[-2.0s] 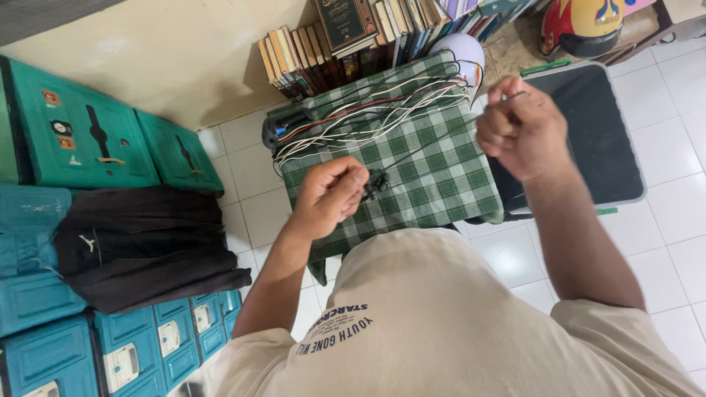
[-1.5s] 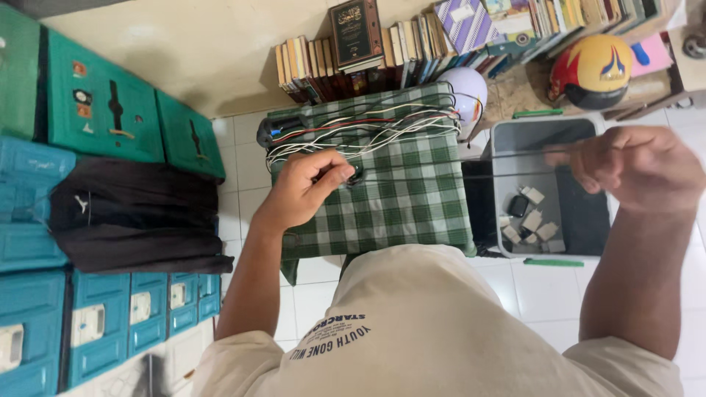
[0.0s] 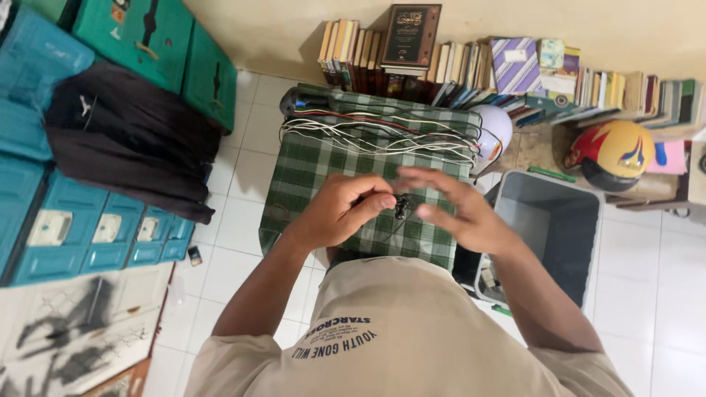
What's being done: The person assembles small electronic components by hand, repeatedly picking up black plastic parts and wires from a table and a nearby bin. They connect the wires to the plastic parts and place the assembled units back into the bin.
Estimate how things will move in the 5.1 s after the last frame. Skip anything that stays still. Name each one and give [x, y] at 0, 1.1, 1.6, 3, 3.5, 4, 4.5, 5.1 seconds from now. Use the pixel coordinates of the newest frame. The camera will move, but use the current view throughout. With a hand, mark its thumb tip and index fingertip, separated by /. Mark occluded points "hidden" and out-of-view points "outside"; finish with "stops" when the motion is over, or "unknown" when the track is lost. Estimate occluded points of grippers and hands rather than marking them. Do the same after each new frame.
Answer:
tangled black cable: [402, 206] [334, 166] [335, 181] [316, 161] [308, 156] [316, 156] [286, 138] [259, 105]
left hand: [390, 202]/[389, 202] [316, 159]/[322, 161] [322, 179]/[322, 176] [314, 159]/[321, 151] [307, 160]/[315, 149] [308, 153]/[318, 147] [283, 134]/[294, 130] [256, 110]/[263, 99]
right hand: [424, 204]/[416, 178] [321, 189]/[325, 185] [324, 195]/[340, 194] [373, 158]/[433, 113] [478, 152]/[514, 126] [367, 187]/[367, 181] [496, 155]/[499, 156] [458, 211]/[493, 179]

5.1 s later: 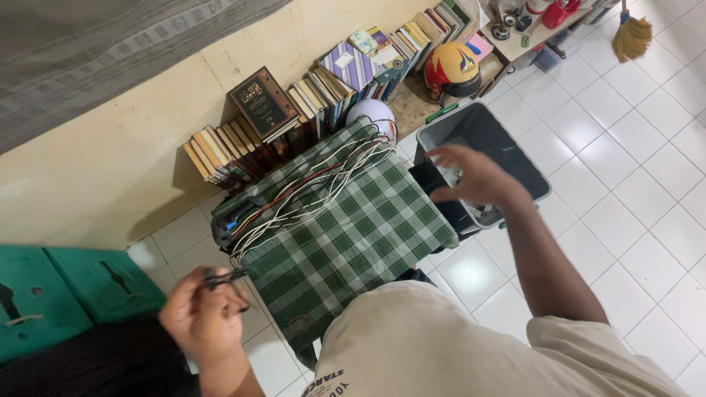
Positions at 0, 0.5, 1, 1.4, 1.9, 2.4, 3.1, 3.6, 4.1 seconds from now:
tangled black cable: [222, 278] [335, 255] [335, 255] [342, 255] [342, 265] [345, 269] [343, 270] [345, 264] [350, 274]
left hand: [222, 284]/[220, 270] [327, 261]/[331, 250] [328, 262]/[326, 249] [336, 264]/[334, 262] [354, 275]/[357, 269] [352, 275]/[357, 268] [362, 272]/[358, 250] [358, 270]/[362, 264] [339, 261]/[357, 260]
right hand: [428, 197]/[425, 155] [362, 249]/[357, 257] [359, 240]/[354, 237] [362, 237]/[358, 235] [351, 249]/[349, 243] [349, 250]/[347, 251] [353, 268]/[336, 247] [353, 252]/[343, 247] [355, 277]/[346, 259]

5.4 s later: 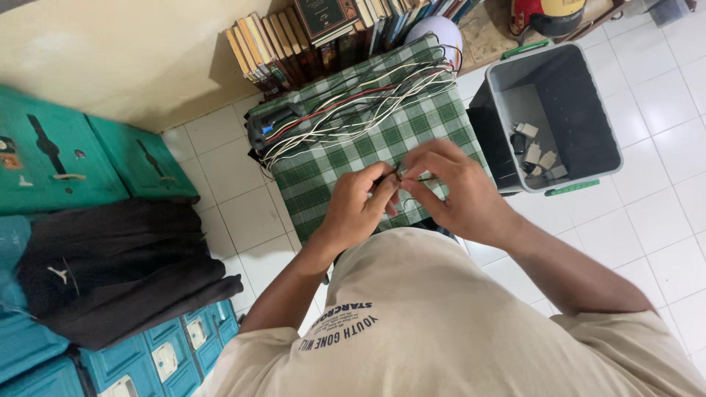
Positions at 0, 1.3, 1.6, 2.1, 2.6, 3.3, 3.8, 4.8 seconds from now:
tangled black cable: [395, 181] [570, 213] [631, 237] [615, 248] [562, 232] [468, 195] [400, 165] [422, 158]
left hand: [398, 179]/[400, 189] [592, 218]/[594, 212] [652, 240]/[660, 233] [622, 250]/[620, 247] [547, 228]/[546, 225] [427, 175]/[429, 172] [375, 143]/[376, 141] [425, 159]/[424, 157]
right hand: [411, 191]/[412, 182] [568, 215]/[574, 192] [623, 238]/[609, 222] [647, 249]/[648, 256] [620, 233]/[620, 240] [655, 291]/[606, 264] [609, 294]/[585, 265] [504, 178]/[496, 139]

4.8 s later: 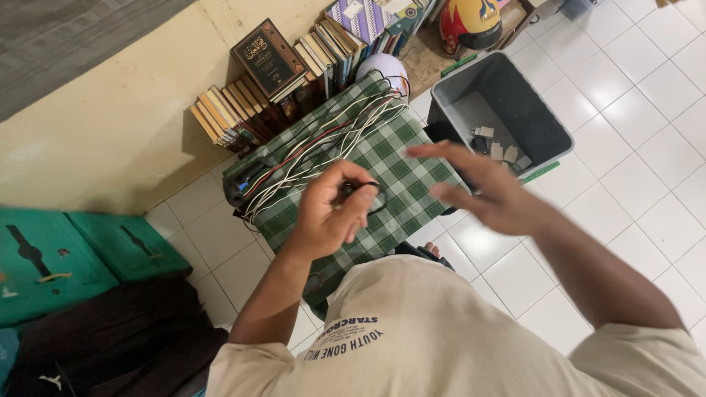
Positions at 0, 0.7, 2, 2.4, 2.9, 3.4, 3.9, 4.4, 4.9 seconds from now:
tangled black cable: [364, 191] [381, 190] [388, 213] [387, 207] [389, 206] [365, 218] [335, 211] [423, 217] [505, 205]
left hand: [367, 191]/[366, 189] [388, 194]/[393, 192] [387, 218]/[386, 217] [398, 209]/[399, 200] [388, 207]/[391, 197] [363, 213]/[368, 209] [329, 206]/[333, 204] [436, 215]/[436, 211] [519, 207]/[520, 201]
right hand: [439, 189]/[422, 157] [417, 197]/[415, 200] [397, 241]/[410, 230] [403, 208]/[399, 191] [423, 181]/[463, 115] [498, 132]/[522, 121] [498, 157]/[518, 149] [487, 222]/[472, 189] [531, 201]/[515, 208]

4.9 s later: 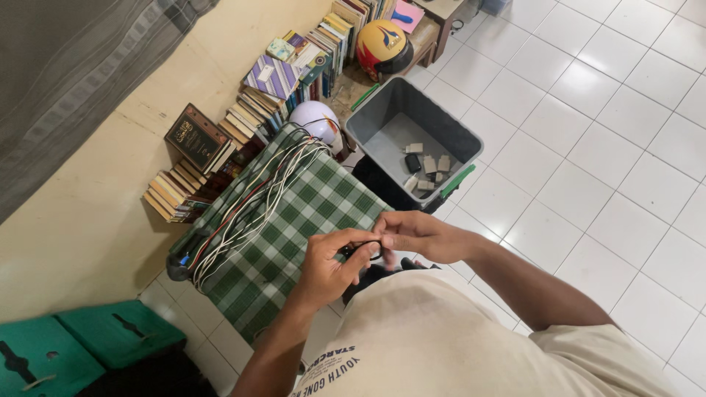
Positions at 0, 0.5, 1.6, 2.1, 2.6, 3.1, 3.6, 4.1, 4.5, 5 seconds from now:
tangled black cable: [364, 247] [405, 224] [426, 212] [422, 229] [379, 243] [335, 261] [339, 281] [302, 266] [277, 258] [235, 248]
left hand: [374, 247]/[378, 240] [409, 231]/[407, 237] [419, 209]/[420, 213] [419, 225]/[418, 233] [382, 232]/[377, 237] [342, 256]/[338, 258] [343, 284]/[335, 289] [305, 259]/[300, 268] [280, 250]/[277, 259] [236, 243]/[238, 250]
right hand: [384, 239]/[379, 246] [418, 226]/[413, 217] [440, 218]/[434, 230] [439, 249]/[436, 244] [387, 242]/[393, 225] [342, 257]/[342, 254] [347, 299]/[363, 285] [339, 270]/[358, 262] [347, 278]/[357, 265] [387, 263]/[348, 239]

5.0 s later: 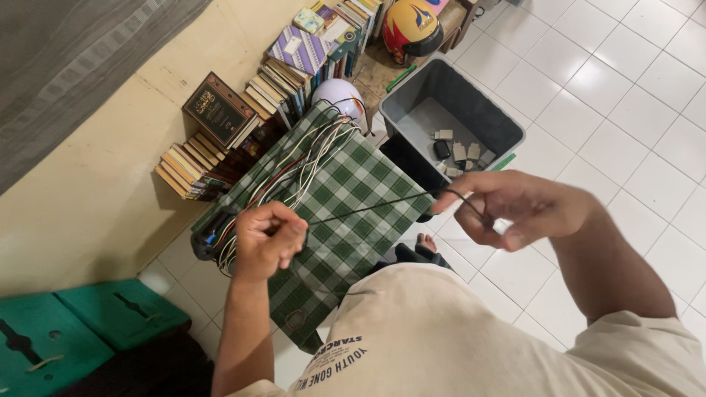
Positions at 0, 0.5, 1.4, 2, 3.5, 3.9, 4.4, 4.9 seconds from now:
tangled black cable: [309, 226] [272, 234] [370, 240] [384, 244] [588, 308] [546, 286] [447, 278] [384, 274]
left hand: [296, 222]/[296, 229] [264, 227]/[263, 231] [369, 240]/[368, 253] [383, 228]/[391, 227] [598, 303]/[588, 299] [536, 278]/[528, 281] [426, 268]/[425, 266] [376, 262]/[376, 263]
right hand: [501, 246]/[449, 219] [480, 198]/[476, 200] [379, 246]/[379, 236] [389, 244]/[395, 232] [618, 316]/[631, 312] [592, 306]/[605, 305] [551, 314]/[505, 299] [546, 335]/[494, 303]

